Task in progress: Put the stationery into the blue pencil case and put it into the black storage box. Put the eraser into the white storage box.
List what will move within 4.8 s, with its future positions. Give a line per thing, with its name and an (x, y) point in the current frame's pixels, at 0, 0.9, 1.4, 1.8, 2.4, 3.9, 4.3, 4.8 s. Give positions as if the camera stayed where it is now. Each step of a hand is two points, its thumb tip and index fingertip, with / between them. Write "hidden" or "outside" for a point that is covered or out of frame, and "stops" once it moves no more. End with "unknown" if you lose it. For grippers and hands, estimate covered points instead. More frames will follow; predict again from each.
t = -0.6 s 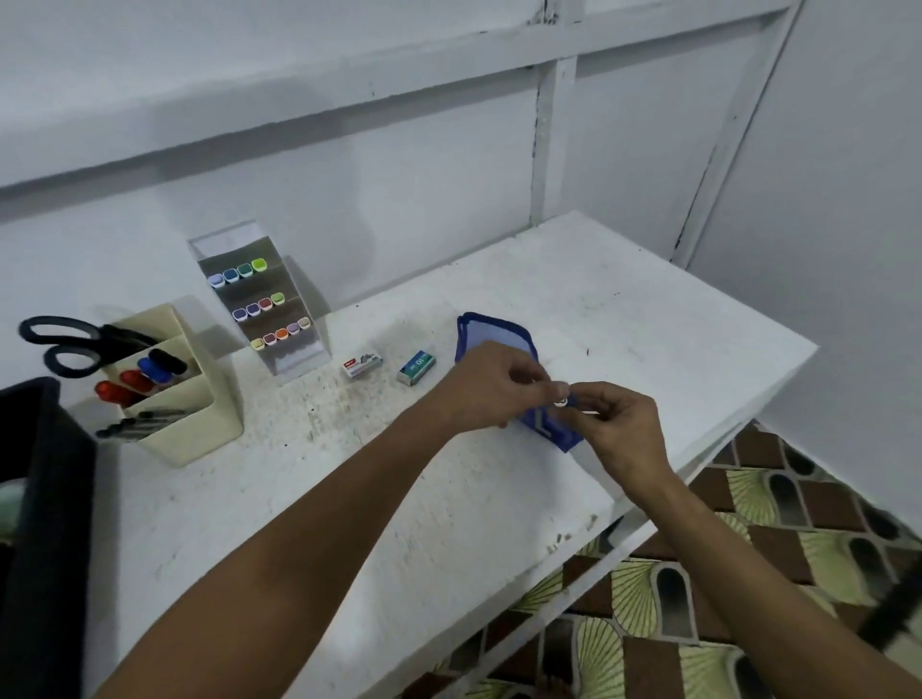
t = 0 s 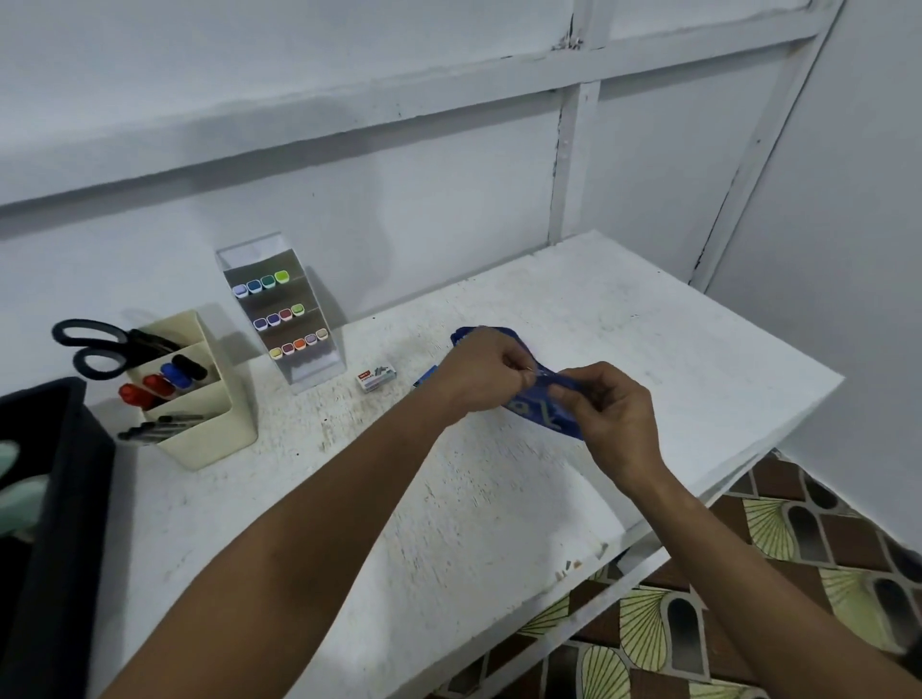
blue pencil case: (524, 386) (450, 394) (307, 443) outside outside outside stops
left hand: (526, 369)/(535, 374) (403, 383)/(397, 380) (235, 412)/(236, 412) outside outside (380, 375)/(365, 368) (399, 361)/(367, 373) (380, 389)/(364, 386)
right hand: (556, 390)/(557, 382) (497, 362)/(499, 368) (349, 453)/(335, 433) outside outside (424, 388)/(436, 356) (409, 397)/(426, 354) (408, 410)/(411, 360)

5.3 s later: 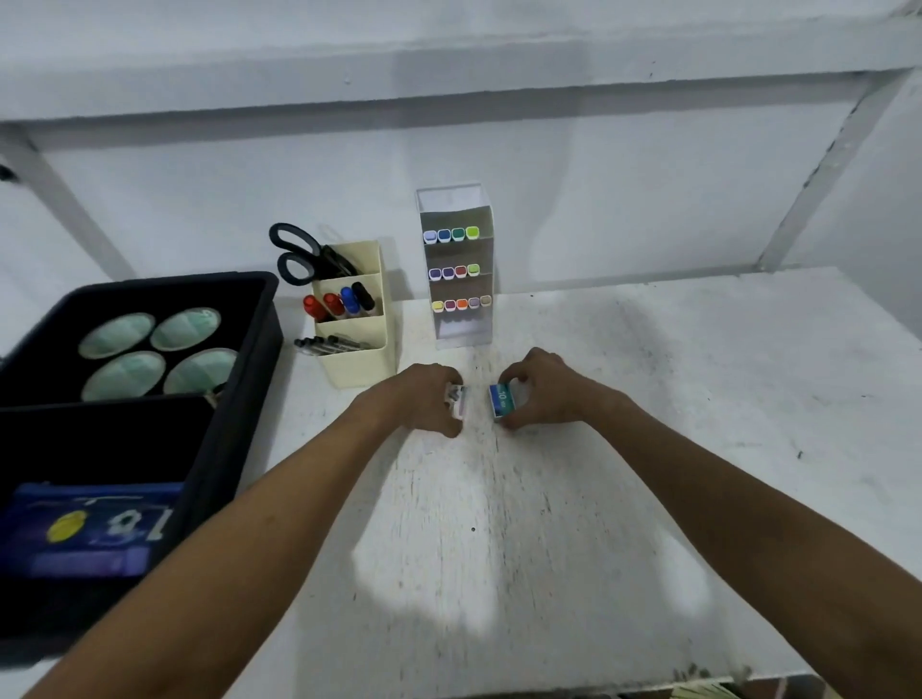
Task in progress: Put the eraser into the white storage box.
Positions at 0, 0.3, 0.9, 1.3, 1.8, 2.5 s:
white eraser with red label: (455, 399) (450, 403) (450, 392) (451, 327) (454, 335) hidden
blue-green eraser: (501, 399) (497, 401) (496, 391) (473, 325) (473, 333) (468, 324)
left hand: (461, 427)/(459, 381) (456, 432)/(447, 398) (463, 404)/(445, 387) (457, 332)/(449, 317) (447, 333)/(456, 326) (446, 330)/(452, 333)
right hand: (495, 423)/(499, 381) (491, 425)/(491, 380) (491, 407)/(505, 397) (474, 338)/(478, 324) (473, 352)/(474, 332) (482, 328)/(471, 323)

